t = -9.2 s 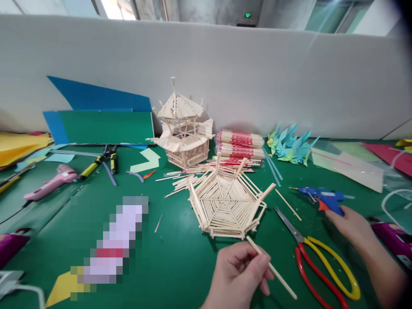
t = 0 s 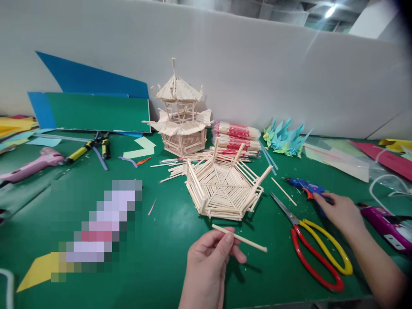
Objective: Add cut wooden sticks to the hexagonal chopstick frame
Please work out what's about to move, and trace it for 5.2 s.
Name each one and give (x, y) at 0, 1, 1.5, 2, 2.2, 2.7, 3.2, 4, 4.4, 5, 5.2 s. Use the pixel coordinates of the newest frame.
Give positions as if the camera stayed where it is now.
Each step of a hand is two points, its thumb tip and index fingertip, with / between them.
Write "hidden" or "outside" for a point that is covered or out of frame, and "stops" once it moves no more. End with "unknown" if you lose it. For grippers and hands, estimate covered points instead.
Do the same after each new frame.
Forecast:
short cut wooden stick: (239, 238) (217, 223) (220, 218) (217, 215) (218, 216) (219, 215) (217, 215) (215, 211) stops
left hand: (236, 232)/(237, 236) (208, 233)/(203, 223) (206, 218)/(203, 207) (208, 209)/(208, 206) (207, 207)/(208, 206) (206, 208)/(209, 206) (204, 208)/(207, 206) stops
right hand: (318, 195)/(322, 198) (236, 220)/(235, 228) (222, 191)/(228, 198) (221, 200)/(229, 206) (229, 209)/(236, 217) (228, 202)/(237, 208) (223, 201)/(223, 203) (223, 207)/(231, 215) (225, 207)/(233, 214) (228, 205)/(236, 213) (227, 205)/(234, 213)

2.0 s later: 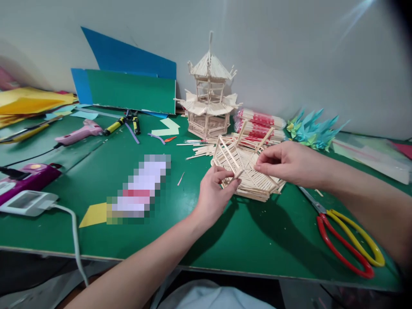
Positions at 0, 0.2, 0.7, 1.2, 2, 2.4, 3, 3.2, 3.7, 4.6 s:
right hand: (257, 170)/(264, 177) (264, 178)/(272, 186) (263, 173)/(272, 179) (264, 167)/(261, 171) (255, 178)/(262, 187) (257, 179)/(264, 187) (260, 178)/(267, 187) (259, 177)/(265, 186) (259, 178)/(265, 186) (256, 181)/(265, 190)

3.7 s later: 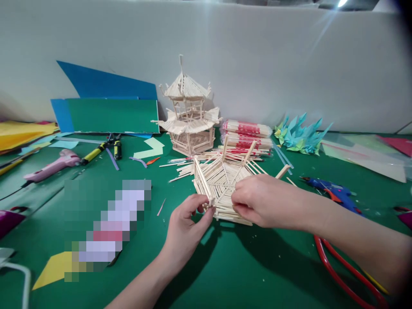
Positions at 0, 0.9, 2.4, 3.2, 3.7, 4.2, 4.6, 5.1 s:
short cut wooden stick: (225, 209) (225, 215) (239, 206) (238, 204) (238, 204) (238, 203) (239, 203) (252, 204)
left hand: (212, 208)/(213, 206) (211, 212)/(215, 210) (215, 205)/(223, 210) (219, 204)/(222, 213) (216, 204)/(219, 215) (222, 203)/(224, 212) (219, 204)/(225, 208) (244, 207)/(248, 211)
right hand: (239, 205)/(247, 214) (238, 209)/(249, 218) (273, 188)/(262, 181) (263, 205)/(256, 209) (264, 205)/(258, 210) (263, 205)/(258, 211) (260, 209)/(255, 206) (259, 207)/(253, 204)

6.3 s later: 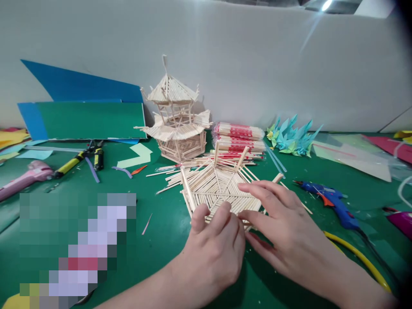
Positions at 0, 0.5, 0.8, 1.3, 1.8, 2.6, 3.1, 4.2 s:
short cut wooden stick: (241, 221) hidden hidden hidden hidden (223, 226) (222, 223) (222, 222)
left hand: (237, 233)/(240, 227) (235, 231)/(238, 232) (234, 229)/(236, 233) (237, 228)/(237, 234) (235, 229)/(237, 234) (194, 230)/(186, 214) (198, 222)/(206, 221) (197, 220)/(203, 224)
right hand: (252, 226)/(244, 223) (254, 226)/(242, 213) (260, 229)/(245, 213) (259, 228)/(246, 213) (249, 223)/(245, 223) (249, 219)/(245, 227) (250, 216)/(245, 225) (249, 219)/(240, 225)

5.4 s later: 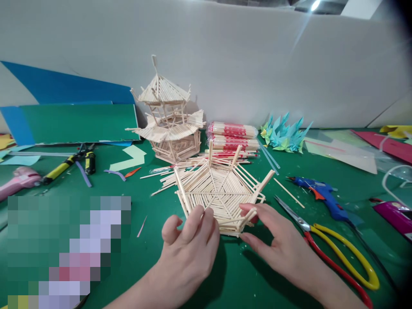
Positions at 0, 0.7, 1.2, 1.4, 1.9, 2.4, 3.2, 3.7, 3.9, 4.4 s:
short cut wooden stick: (226, 224) (226, 224) (227, 223) (222, 223) (212, 225) hidden hidden hidden hidden (219, 224)
left hand: (201, 234)/(217, 226) (206, 237)/(217, 233) (208, 227)/(216, 229) (209, 227)/(214, 227) (197, 230)/(205, 205) (190, 227)/(204, 212) (193, 223)/(200, 218) (195, 222)/(201, 216) (197, 223)/(205, 217) (198, 219)/(201, 228)
right hand: (247, 230)/(241, 209) (248, 223)/(238, 210) (236, 225)/(231, 212) (228, 223)/(230, 229) (230, 220)/(220, 218) (211, 225)/(213, 234) (215, 223)/(215, 231) (216, 222)/(215, 231) (215, 221)/(214, 230) (237, 225)/(228, 190)

